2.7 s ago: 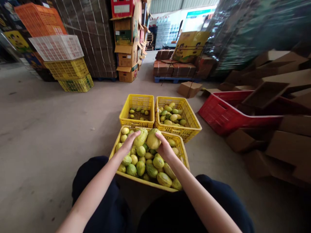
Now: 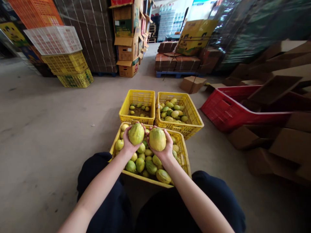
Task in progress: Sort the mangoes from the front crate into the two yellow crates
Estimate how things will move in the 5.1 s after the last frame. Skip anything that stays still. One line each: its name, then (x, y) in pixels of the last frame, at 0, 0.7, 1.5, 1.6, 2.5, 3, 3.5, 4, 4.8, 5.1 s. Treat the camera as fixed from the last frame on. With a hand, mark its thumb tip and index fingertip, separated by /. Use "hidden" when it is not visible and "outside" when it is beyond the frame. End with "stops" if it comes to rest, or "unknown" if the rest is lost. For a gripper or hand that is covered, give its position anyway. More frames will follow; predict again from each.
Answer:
ridged yellow-green mango: (136, 133) (137, 132) (140, 132) (141, 132) (135, 139) (134, 149) (135, 147) (135, 130) (142, 132) (140, 133)
large round yellow mango: (157, 139) (157, 138) (153, 138) (153, 138) (156, 138) (159, 147) (159, 146) (153, 134) (156, 134) (153, 138)
left hand: (133, 126)/(136, 122) (134, 124)/(138, 121) (134, 127)/(139, 124) (134, 127)/(139, 124) (134, 123)/(136, 128) (139, 131)/(138, 142) (138, 127)/(137, 137) (132, 123)/(136, 122) (136, 123)/(139, 122) (131, 125)/(134, 124)
right hand: (162, 128)/(156, 127) (162, 128)/(156, 126) (159, 129)/(157, 131) (158, 130)/(156, 131) (159, 127)/(152, 130) (160, 134)/(152, 139) (158, 130)/(152, 137) (159, 127)/(153, 126) (159, 127)/(156, 125) (156, 129)/(152, 128)

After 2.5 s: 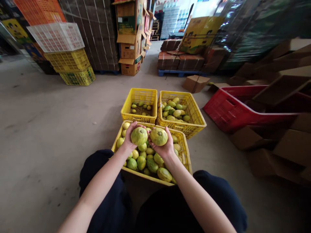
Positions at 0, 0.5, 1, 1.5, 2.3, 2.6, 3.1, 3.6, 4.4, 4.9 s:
ridged yellow-green mango: (139, 136) (139, 146) (138, 144) (137, 128) (143, 129) (140, 130) (140, 130) (136, 125) (139, 126) (138, 127)
large round yellow mango: (159, 137) (162, 145) (161, 144) (155, 132) (157, 132) (153, 136) (157, 135) (162, 134) (160, 135) (162, 133)
left hand: (137, 121)/(139, 126) (142, 129)/(140, 140) (141, 126)/(140, 135) (134, 121)/(138, 120) (139, 121)/(142, 120) (134, 123)/(137, 122) (134, 123)/(137, 124) (132, 120)/(142, 120) (134, 119)/(141, 118) (134, 121)/(140, 117)
right hand: (162, 125)/(155, 128) (163, 132)/(155, 137) (161, 129)/(155, 135) (161, 125)/(156, 124) (162, 125)/(159, 124) (159, 127)/(155, 126) (163, 127)/(157, 127) (169, 128)/(164, 128) (168, 127)/(165, 127) (169, 127)/(163, 123)

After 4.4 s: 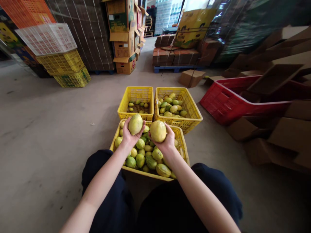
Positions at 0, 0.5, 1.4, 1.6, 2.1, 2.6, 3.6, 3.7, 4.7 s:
ridged yellow-green mango: (136, 124) (135, 125) (137, 108) (145, 109) stops
large round yellow mango: (158, 131) (160, 130) (173, 123) (170, 124) (140, 157) (173, 111) stops
smooth pale yellow mango: hidden hidden hidden hidden hidden hidden (148, 139) (148, 132) (123, 116)
left hand: (130, 118)/(137, 116) (130, 120)/(135, 115) (136, 107)/(137, 106) (139, 124)/(141, 122) (131, 124)/(133, 120) (119, 126)/(121, 122) (128, 126)/(130, 126) (129, 127)/(132, 127) (115, 114)/(120, 106)
right hand: (163, 123)/(160, 123) (164, 123)/(158, 119) (189, 116)/(183, 110) (185, 118)/(179, 114) (144, 140)/(147, 141) (159, 123)/(161, 126) (146, 139)/(149, 138) (145, 133)/(148, 130) (150, 139)/(150, 133)

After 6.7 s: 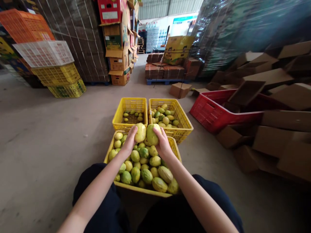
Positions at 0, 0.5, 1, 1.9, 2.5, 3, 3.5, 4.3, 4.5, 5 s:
smooth pale yellow mango: (140, 133) (138, 134) (139, 133) (141, 135) (140, 143) (140, 145) (138, 133) (132, 132) stops
bumpy light green mango: (153, 135) (152, 135) (152, 135) (155, 136) (159, 143) (160, 145) (153, 133) (157, 134) stops
left hand: (137, 127)/(139, 124) (131, 127)/(137, 122) (133, 127)/(137, 122) (137, 126)/(140, 124) (140, 125)/(137, 135) (140, 128)/(135, 136) (134, 127)/(137, 123) (126, 129)/(132, 125) (126, 129)/(132, 127) (127, 128)/(134, 127)
right hand: (153, 127)/(154, 127) (159, 125)/(151, 125) (157, 127)/(152, 126) (159, 126)/(156, 125) (163, 137)/(157, 132) (163, 134)/(159, 134) (157, 127)/(155, 125) (159, 127)/(160, 129) (161, 128)/(160, 128) (158, 128)/(156, 129)

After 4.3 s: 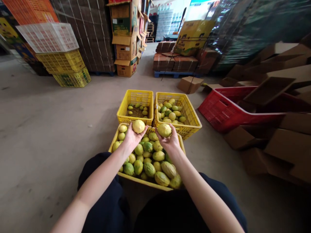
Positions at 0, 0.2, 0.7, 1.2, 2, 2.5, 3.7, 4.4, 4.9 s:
smooth pale yellow mango: (138, 126) (138, 128) (139, 126) (142, 126) (145, 126) (135, 128) (139, 154) (141, 144) (142, 136)
bumpy light green mango: (164, 130) (165, 129) (163, 130) (161, 129) (162, 128) (163, 132) (168, 159) (167, 150) (167, 143)
left hand: (133, 122)/(138, 119) (132, 123)/(138, 120) (133, 122)/(141, 120) (137, 122)/(145, 121) (140, 121)/(147, 119) (132, 119)/(140, 114) (148, 135)/(151, 150) (143, 128)/(146, 140) (142, 120)/(147, 128)
right hand: (168, 123)/(168, 125) (170, 123)/(168, 124) (167, 124)/(164, 124) (165, 123)/(163, 123) (166, 120)/(164, 122) (166, 121)/(160, 120) (169, 147)/(158, 151) (173, 139)/(158, 143) (171, 132)/(159, 133)

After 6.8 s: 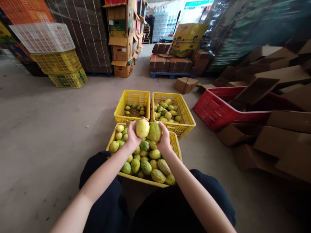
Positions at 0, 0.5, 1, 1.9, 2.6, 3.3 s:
smooth pale yellow mango: (142, 128) (142, 127) (142, 128) (127, 114) hidden hidden
bumpy light green mango: (156, 132) (156, 130) (160, 130) (178, 137) (168, 129) hidden
left hand: (136, 121)/(142, 117) (138, 119)/(142, 114) (138, 121)/(142, 119) (129, 125)/(136, 126) (126, 126)/(132, 126) (123, 127)/(129, 131)

